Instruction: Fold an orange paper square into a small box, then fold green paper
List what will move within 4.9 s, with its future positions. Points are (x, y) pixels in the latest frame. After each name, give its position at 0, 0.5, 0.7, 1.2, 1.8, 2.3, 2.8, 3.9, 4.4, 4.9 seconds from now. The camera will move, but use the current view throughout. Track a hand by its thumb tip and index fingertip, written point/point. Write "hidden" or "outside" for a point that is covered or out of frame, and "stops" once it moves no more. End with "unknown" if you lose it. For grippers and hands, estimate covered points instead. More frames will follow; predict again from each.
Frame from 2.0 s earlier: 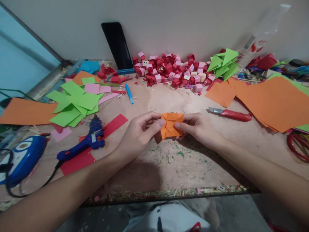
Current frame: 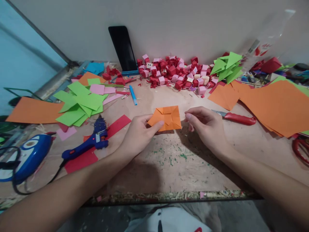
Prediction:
folded orange paper: (167, 119) (170, 122) (170, 122) (172, 120) (173, 125) (173, 133) (174, 134) (173, 136) (174, 136) (172, 134)
left hand: (166, 122)/(166, 123) (170, 127)/(170, 128) (169, 126)/(169, 128) (169, 124)/(168, 123) (169, 125)/(170, 123) (172, 127)/(172, 124) (172, 130)/(172, 123) (170, 129)/(173, 127) (170, 131)/(175, 130) (170, 127)/(168, 130)
right hand: (185, 114)/(185, 117) (176, 123)/(180, 124) (178, 123)/(182, 125) (185, 119)/(188, 114) (177, 127)/(180, 128) (177, 126)/(173, 123) (177, 128)/(171, 123) (178, 128)/(173, 125) (177, 129)/(176, 133) (177, 130)/(176, 132)

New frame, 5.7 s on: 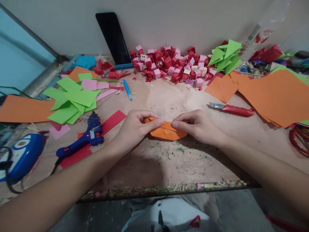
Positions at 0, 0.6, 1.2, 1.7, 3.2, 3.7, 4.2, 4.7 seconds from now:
folded orange paper: (167, 130) (164, 123) (166, 124) (165, 120) (169, 126) (168, 127) (173, 129) (169, 130)
left hand: (167, 121)/(165, 125) (156, 108)/(152, 112) (171, 125)/(171, 122) (164, 117)/(167, 115) (166, 121)/(167, 119) (166, 120)/(168, 115) (169, 126)/(174, 121) (168, 126)/(169, 130)
right hand: (172, 124)/(173, 132) (174, 118)/(176, 125) (169, 129)/(165, 108) (170, 126)/(165, 115) (174, 123)/(170, 119) (174, 122)/(168, 118) (172, 123)/(170, 126) (172, 125)/(172, 129)

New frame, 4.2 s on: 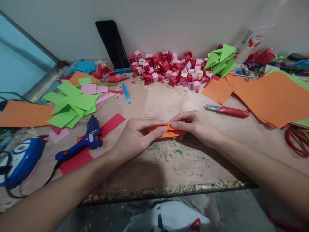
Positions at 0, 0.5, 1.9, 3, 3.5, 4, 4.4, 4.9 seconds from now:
folded orange paper: (170, 131) (166, 132) (168, 131) (165, 125) (167, 122) (168, 127) (170, 126) (170, 133)
left hand: (166, 128)/(171, 123) (165, 128)/(166, 132) (165, 126)/(166, 131) (162, 122)/(158, 122) (166, 124)/(162, 122) (164, 124)/(161, 123) (165, 126)/(162, 125) (166, 128)/(166, 128)
right hand: (169, 125)/(167, 128) (169, 127)/(169, 131) (171, 123)/(171, 123) (168, 131)/(166, 123) (170, 123)/(167, 119) (169, 126)/(165, 124) (170, 124)/(169, 125) (170, 127)/(163, 128)

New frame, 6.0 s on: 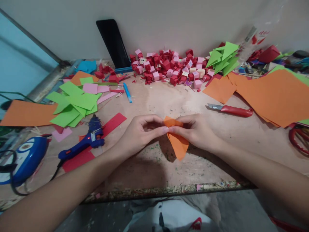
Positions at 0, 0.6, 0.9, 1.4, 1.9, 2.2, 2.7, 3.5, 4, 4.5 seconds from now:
folded orange paper: (177, 138) (168, 134) (166, 136) (171, 135) (170, 140) (169, 136) (169, 138) (168, 138) (170, 134) (171, 135)
left hand: (171, 130)/(169, 129) (163, 124)/(164, 125) (164, 125)/(164, 127) (167, 127)/(168, 128) (163, 130)/(165, 133) (163, 125)/(165, 126) (165, 129)/(166, 129) (162, 127)/(157, 134) (160, 127)/(156, 134) (163, 128)/(161, 133)
right hand: (167, 129)/(174, 137) (171, 124)/(175, 123) (170, 129)/(170, 130) (169, 128)/(171, 128) (168, 128)/(171, 130) (170, 123)/(169, 121) (168, 126)/(168, 126) (169, 125)/(166, 122) (167, 126)/(163, 129) (165, 128)/(166, 130)

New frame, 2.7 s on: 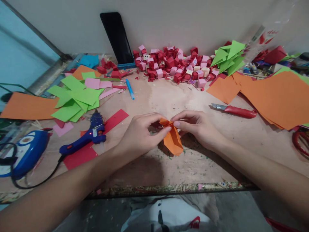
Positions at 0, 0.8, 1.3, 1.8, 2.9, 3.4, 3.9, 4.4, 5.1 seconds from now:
left hand: (168, 127)/(169, 128) (165, 125)/(161, 132) (163, 125)/(160, 132) (166, 126)/(165, 131) (167, 126)/(165, 131) (166, 127)/(164, 132) (170, 131)/(169, 135) (170, 133)/(170, 136) (169, 130)/(171, 131)
right hand: (172, 124)/(172, 124) (173, 123)/(169, 120) (170, 124)/(166, 128) (169, 126)/(169, 128) (170, 126)/(172, 136) (171, 130)/(172, 138) (175, 134)/(170, 138) (179, 132)/(172, 139) (173, 131)/(169, 137)

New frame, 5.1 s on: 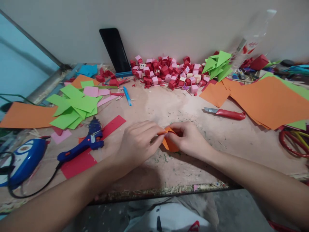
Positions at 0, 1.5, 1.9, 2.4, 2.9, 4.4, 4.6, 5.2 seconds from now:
folded orange paper: (169, 140) (165, 139) (162, 141) (164, 146) (163, 140) (165, 121) (165, 120) (163, 123)
left hand: (164, 133)/(166, 135) (162, 128)/(168, 129) (161, 126)/(163, 126) (158, 131)/(162, 133) (161, 128)/(162, 128) (164, 125)/(158, 127) (165, 127)/(161, 126) (163, 127)/(157, 121)
right hand: (168, 134)/(164, 140) (169, 123)/(167, 124) (168, 126)/(163, 124) (165, 131)/(165, 132) (165, 131)/(162, 128) (167, 126)/(175, 123) (168, 125)/(171, 123) (167, 125)/(169, 124)

